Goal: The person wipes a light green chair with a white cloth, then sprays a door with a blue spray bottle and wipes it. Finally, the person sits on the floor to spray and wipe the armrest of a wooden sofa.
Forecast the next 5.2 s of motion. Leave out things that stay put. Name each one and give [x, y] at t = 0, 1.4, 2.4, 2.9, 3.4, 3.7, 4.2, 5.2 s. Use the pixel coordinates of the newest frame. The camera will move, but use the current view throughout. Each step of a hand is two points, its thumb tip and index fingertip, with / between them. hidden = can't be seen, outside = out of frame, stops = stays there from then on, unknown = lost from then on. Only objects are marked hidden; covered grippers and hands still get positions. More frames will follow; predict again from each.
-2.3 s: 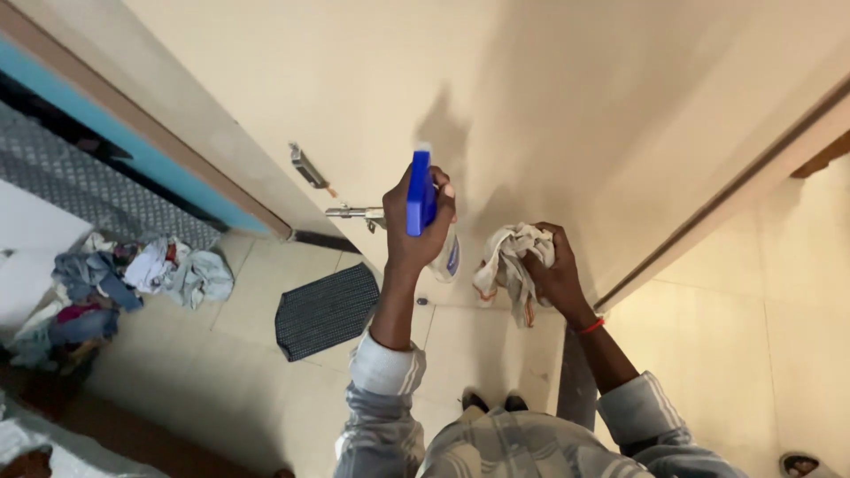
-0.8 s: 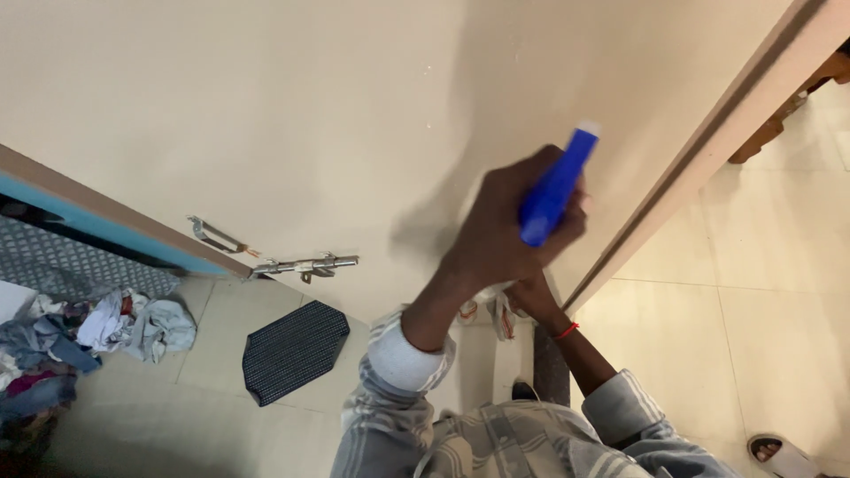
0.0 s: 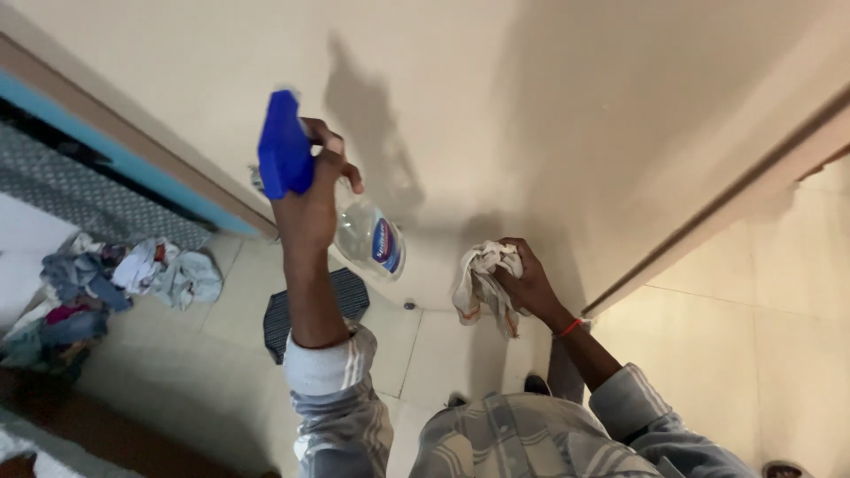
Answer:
clear spray bottle with blue trigger head: [335, 202] [290, 192] [611, 168] [441, 251] [430, 255] [415, 257] [335, 347] outside
white cloth with orange trim: [486, 281] [468, 57] outside [739, 42] [739, 34] [697, 6] [449, 163] outside
left hand: [339, 143]/[325, 134] [302, 141]/[293, 131] [671, 140]/[661, 130] [466, 207]/[455, 202] [452, 214]/[440, 212] [433, 215]/[420, 215] [329, 304]/[320, 313] outside
right hand: [492, 269]/[496, 247] [467, 68]/[484, 57] outside [637, 89]/[692, 38] [701, 72]/[748, 24] [625, 49]/[674, 2] [455, 183]/[432, 182] outside

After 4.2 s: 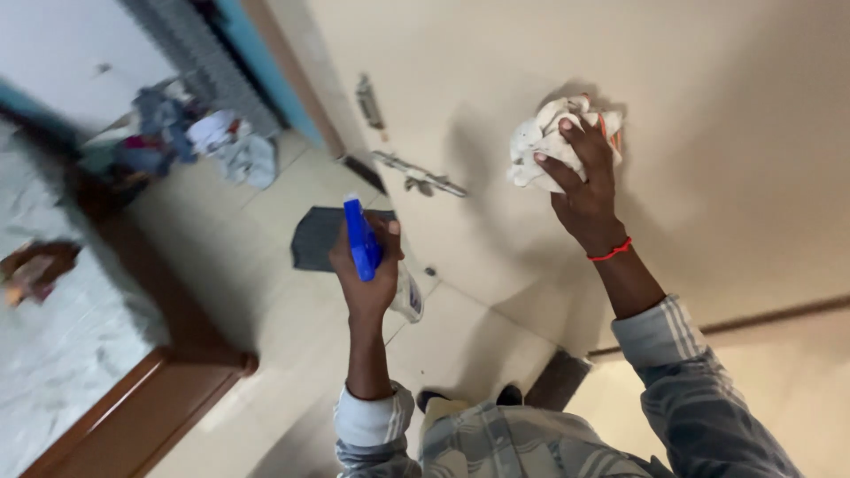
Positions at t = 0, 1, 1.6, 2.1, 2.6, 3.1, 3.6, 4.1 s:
clear spray bottle with blue trigger head: [382, 263] outside outside outside outside outside outside outside
white cloth with orange trim: [560, 143] [169, 332] outside outside outside outside outside outside
left hand: [394, 223]/[382, 228] [146, 468]/outside outside outside outside outside outside outside
right hand: [555, 167]/[537, 155] [199, 344]/[158, 341] [166, 474]/outside outside outside outside outside outside

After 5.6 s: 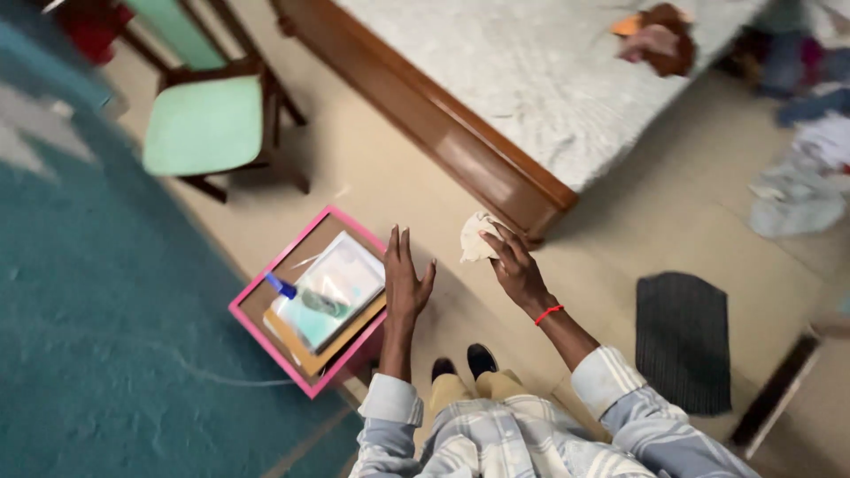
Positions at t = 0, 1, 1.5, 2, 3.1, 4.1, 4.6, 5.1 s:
clear spray bottle with blue trigger head: [309, 297] [309, 297] [309, 297] [309, 297] [318, 310] [542, 244] [595, 274] [594, 309]
white cloth with orange trim: [482, 238] [704, 357] [549, 283] [377, 263] [343, 259] [684, 280] [769, 360] [806, 438]
left hand: [432, 260]/[404, 228] [628, 326]/[643, 274] [454, 302]/[426, 271] [307, 312]/[255, 303] [308, 284]/[296, 288] [592, 248]/[595, 233] [670, 284]/[667, 274] [683, 332]/[682, 323]
right hand: [498, 255]/[483, 232] [683, 375]/[721, 357] [551, 306]/[556, 281] [392, 280]/[371, 261] [357, 278]/[334, 256] [658, 301]/[703, 281] [736, 369]/[792, 360] [767, 446]/[830, 442]

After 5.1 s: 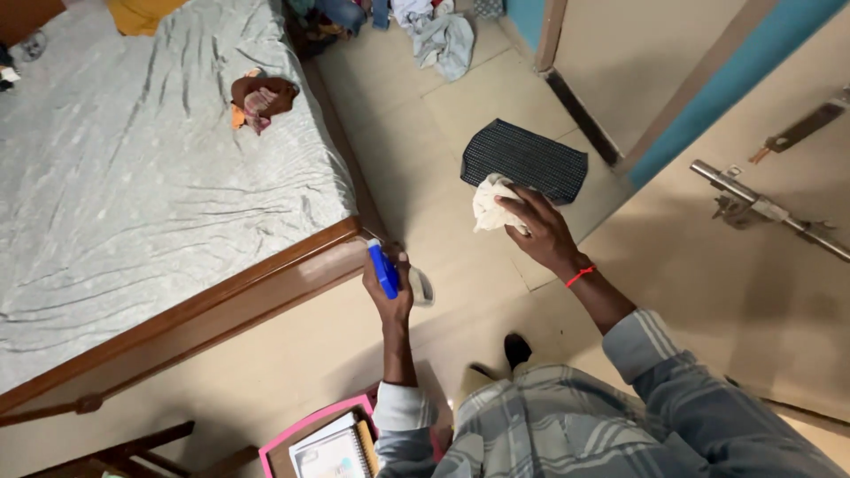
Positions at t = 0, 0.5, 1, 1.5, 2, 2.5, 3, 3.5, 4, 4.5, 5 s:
clear spray bottle with blue trigger head: [400, 278] [415, 353] [497, 379] [595, 364] [620, 419] [681, 467] outside outside outside outside outside
white cloth with orange trim: [499, 204] [528, 256] [627, 270] [762, 268] [787, 327] outside outside outside outside outside hidden
left hand: [400, 252]/[395, 249] [416, 329]/[410, 332] [504, 355]/[497, 358] [616, 339]/[609, 343] [646, 397]/[642, 405] [709, 445]/[706, 453] outside outside outside outside outside
right hand: [507, 225]/[498, 197] [537, 277]/[532, 251] [633, 295]/[639, 270] [757, 287]/[782, 256] [786, 346]/[806, 327] outside outside outside outside outside unknown

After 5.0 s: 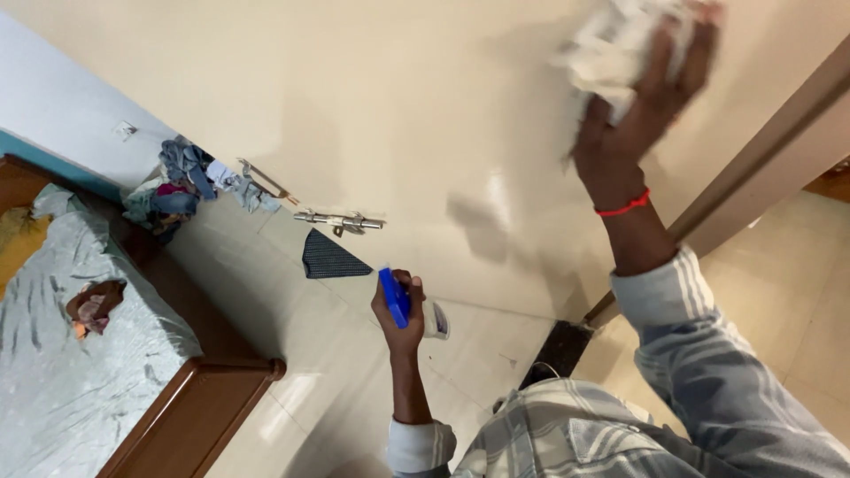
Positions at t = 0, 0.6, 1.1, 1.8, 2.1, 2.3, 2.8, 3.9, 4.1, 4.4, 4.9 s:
clear spray bottle with blue trigger head: [413, 308] [415, 313] [416, 320] [419, 318] [420, 319] [418, 320] [418, 326] [409, 345] [407, 347] [403, 348] [408, 357]
white cloth with orange trim: [627, 50] [526, 71] [723, 14] [538, 88] [678, 81] [682, 115] [554, 168] [465, 159] [493, 88] [686, 33] [403, 91]
left hand: [420, 276]/[412, 280] [419, 284]/[412, 288] [421, 289]/[414, 292] [422, 287]/[415, 294] [424, 290]/[417, 295] [423, 289]/[416, 295] [422, 295]/[415, 301] [411, 314]/[403, 324] [410, 314]/[402, 326] [406, 316]/[398, 328] [411, 322]/[403, 336]
right hand: [590, 92]/[649, 36] [528, 98]/[497, 77] [637, 81]/[678, 14] [542, 112]/[510, 93] [655, 109]/[683, 75] [640, 148]/[659, 113] [566, 180]/[536, 165] [470, 173]/[441, 164] [514, 112]/[489, 87] [607, 80]/[621, 28] [407, 123]/[375, 106]

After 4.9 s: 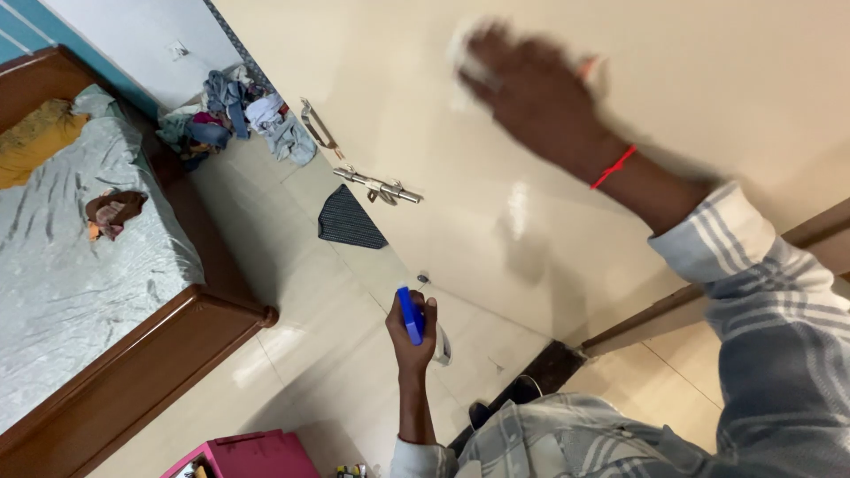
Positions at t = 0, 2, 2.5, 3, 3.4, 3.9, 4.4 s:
clear spray bottle with blue trigger head: [424, 329] [407, 337] [412, 337] [412, 343] [416, 336] [419, 338] [402, 310]
white cloth with orange trim: [498, 64] [685, 108] [667, 115] [648, 122] [633, 128] [568, 89] [499, 47]
left hand: [434, 297]/[423, 308] [419, 308]/[408, 315] [423, 307]/[412, 315] [425, 311]/[413, 320] [430, 305]/[417, 314] [430, 309]/[418, 317] [414, 278]/[403, 285]
right hand: [491, 97]/[466, 72] [673, 150]/[669, 130] unknown

